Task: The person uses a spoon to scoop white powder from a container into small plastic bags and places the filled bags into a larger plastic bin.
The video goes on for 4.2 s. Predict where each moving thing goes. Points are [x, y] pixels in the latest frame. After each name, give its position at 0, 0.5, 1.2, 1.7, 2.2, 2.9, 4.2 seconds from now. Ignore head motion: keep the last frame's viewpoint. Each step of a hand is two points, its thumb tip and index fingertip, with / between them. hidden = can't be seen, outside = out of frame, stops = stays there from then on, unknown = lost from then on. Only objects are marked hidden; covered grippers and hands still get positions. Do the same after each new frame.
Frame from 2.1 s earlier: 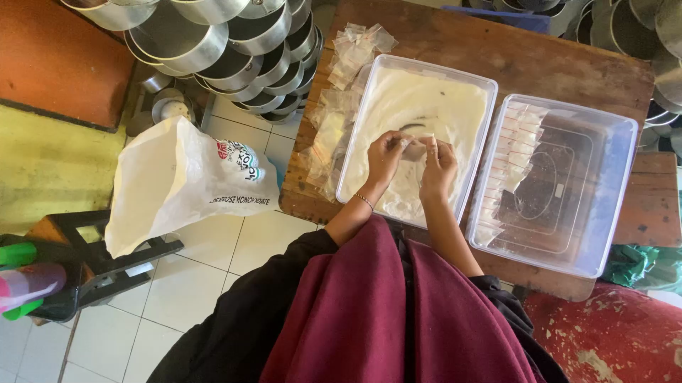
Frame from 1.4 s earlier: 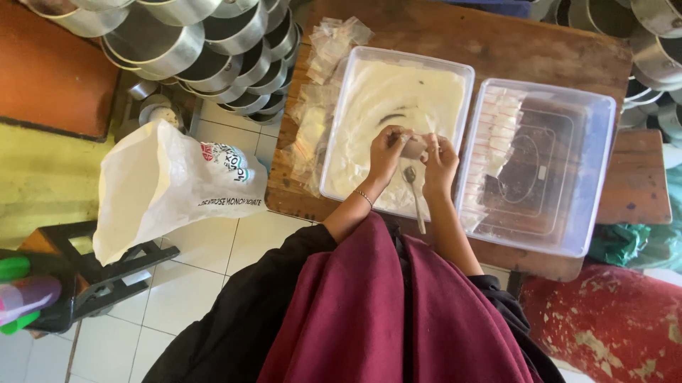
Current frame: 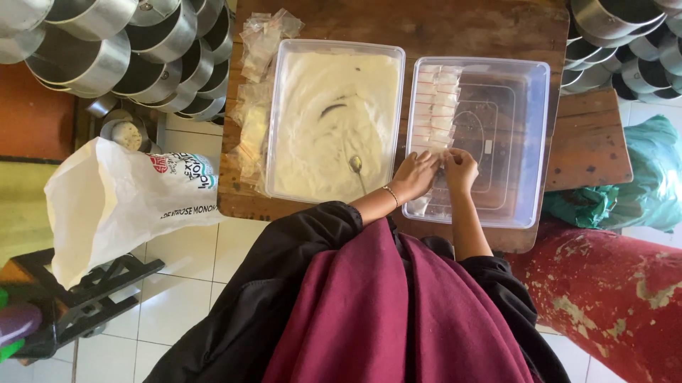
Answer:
small clear plastic bag: hidden hidden hidden hidden [252, 164] [261, 143] [319, 142]
left hand: [428, 173]/[438, 158] [416, 155]/[419, 147] [238, 149]/[239, 145] [245, 174]/[233, 161] [249, 171]/[237, 157] [260, 151]/[250, 139] [318, 136]/[322, 133]
right hand: [448, 153]/[451, 150] [447, 126]/[445, 121] [268, 155]/[264, 154] [251, 158]/[250, 147] [275, 117]/[267, 106] [271, 120]/[272, 116] [324, 149]/[322, 147]

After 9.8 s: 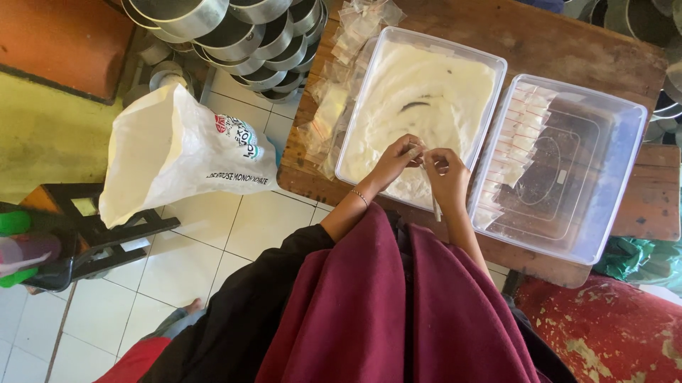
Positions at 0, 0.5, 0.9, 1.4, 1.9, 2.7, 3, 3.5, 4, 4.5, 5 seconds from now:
metal spoon: [435, 202] [435, 202] [435, 202] [435, 202] [435, 202] [429, 180] [435, 173] [430, 154] [408, 163] [424, 158] [424, 156]
small clear plastic bag: [423, 152] [426, 149] [428, 150] [424, 152] [418, 149] [401, 149] [389, 140] [374, 144] stops
left hand: [419, 147]/[422, 147] [420, 149]/[420, 138] [420, 153]/[422, 148] [417, 152]/[418, 150] [417, 155]/[418, 140] [401, 147]/[405, 142] [385, 138]/[392, 128] [371, 140]/[378, 135] [364, 138]/[369, 132] [365, 140]/[372, 134] [371, 137]/[373, 134]
right hand: [428, 157]/[431, 154] [426, 156]/[429, 153] [430, 160]/[429, 153] [426, 157]/[429, 156] [427, 158]/[430, 155] [427, 197]/[441, 187] [443, 183]/[444, 178] [465, 152]/[452, 151] [444, 154]/[428, 158] [470, 154]/[453, 157] [475, 150]/[457, 155]

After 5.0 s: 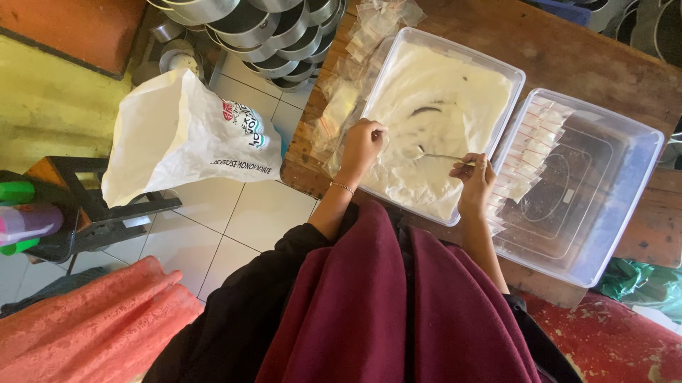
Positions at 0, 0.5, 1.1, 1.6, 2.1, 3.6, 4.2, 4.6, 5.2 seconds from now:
metal spoon: [440, 156] [449, 146] [439, 125] [427, 117] [449, 139] [451, 130] [420, 119] [407, 122] [427, 172]
small clear plastic bag: [384, 139] [392, 137] [403, 133] [409, 127] [390, 125] [400, 133] [402, 132] stops
left hand: [382, 133]/[385, 129] [392, 131]/[385, 132] [400, 129]/[395, 129] [405, 119]/[401, 121] [389, 111]/[381, 113] [397, 126]/[389, 126] [399, 127]/[392, 125] [397, 124]/[393, 123] [402, 122]/[396, 120]
right hand: [486, 155]/[467, 158] [507, 145]/[484, 150] [478, 107]/[462, 122] [440, 92]/[439, 104] [487, 122]/[471, 139] [509, 117]/[492, 129] [445, 94]/[437, 108] [411, 101]/[416, 108] [429, 194]/[421, 191]

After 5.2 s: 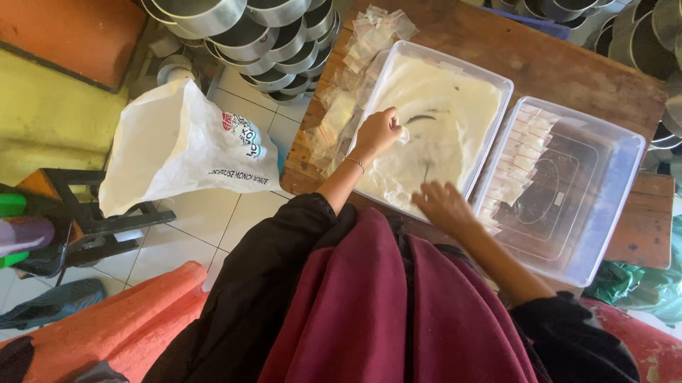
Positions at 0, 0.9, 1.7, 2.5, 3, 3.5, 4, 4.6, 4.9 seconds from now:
metal spoon: [425, 177] [432, 199] stops
small clear plastic bag: [402, 134] [423, 149] [427, 149] [429, 153] [431, 152] [432, 152] [429, 154] stops
left hand: [400, 128]/[394, 126] [421, 133]/[412, 139] [423, 142]/[427, 142] [426, 138]/[427, 138] [429, 139]/[431, 139] [433, 144]/[432, 141] [429, 143]/[429, 142] stops
right hand: [427, 198]/[420, 195] [432, 151]/[433, 149] [438, 144]/[436, 147] [447, 146]/[446, 147] [449, 145]/[443, 149] [440, 147]/[439, 147] stops

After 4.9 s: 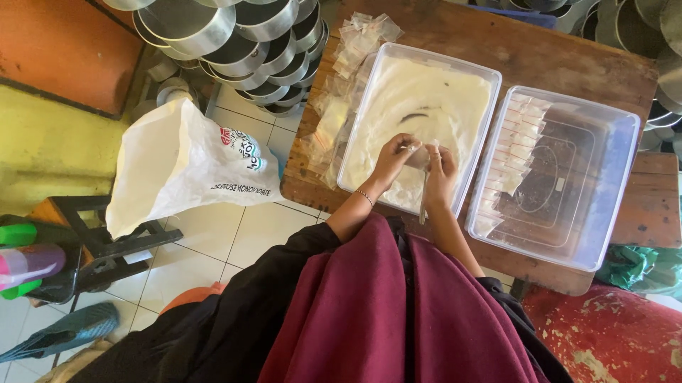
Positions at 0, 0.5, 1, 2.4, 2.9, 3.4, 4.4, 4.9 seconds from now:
small clear plastic bag: [420, 155] [417, 158] [419, 156] [467, 177] [504, 191] [492, 198] hidden hidden
left hand: [417, 144]/[417, 141] [415, 145]/[417, 146] [416, 143]/[416, 140] [461, 164]/[459, 165] [493, 196]/[497, 194] [479, 209]/[487, 196] [360, 142]/[362, 137] [328, 146]/[328, 135]
right hand: [432, 148]/[427, 148] [428, 149]/[424, 152] [430, 147]/[430, 156] [466, 178]/[473, 177] [511, 186]/[513, 188] [494, 195]/[504, 191] [369, 141]/[370, 136] [329, 139]/[329, 135]

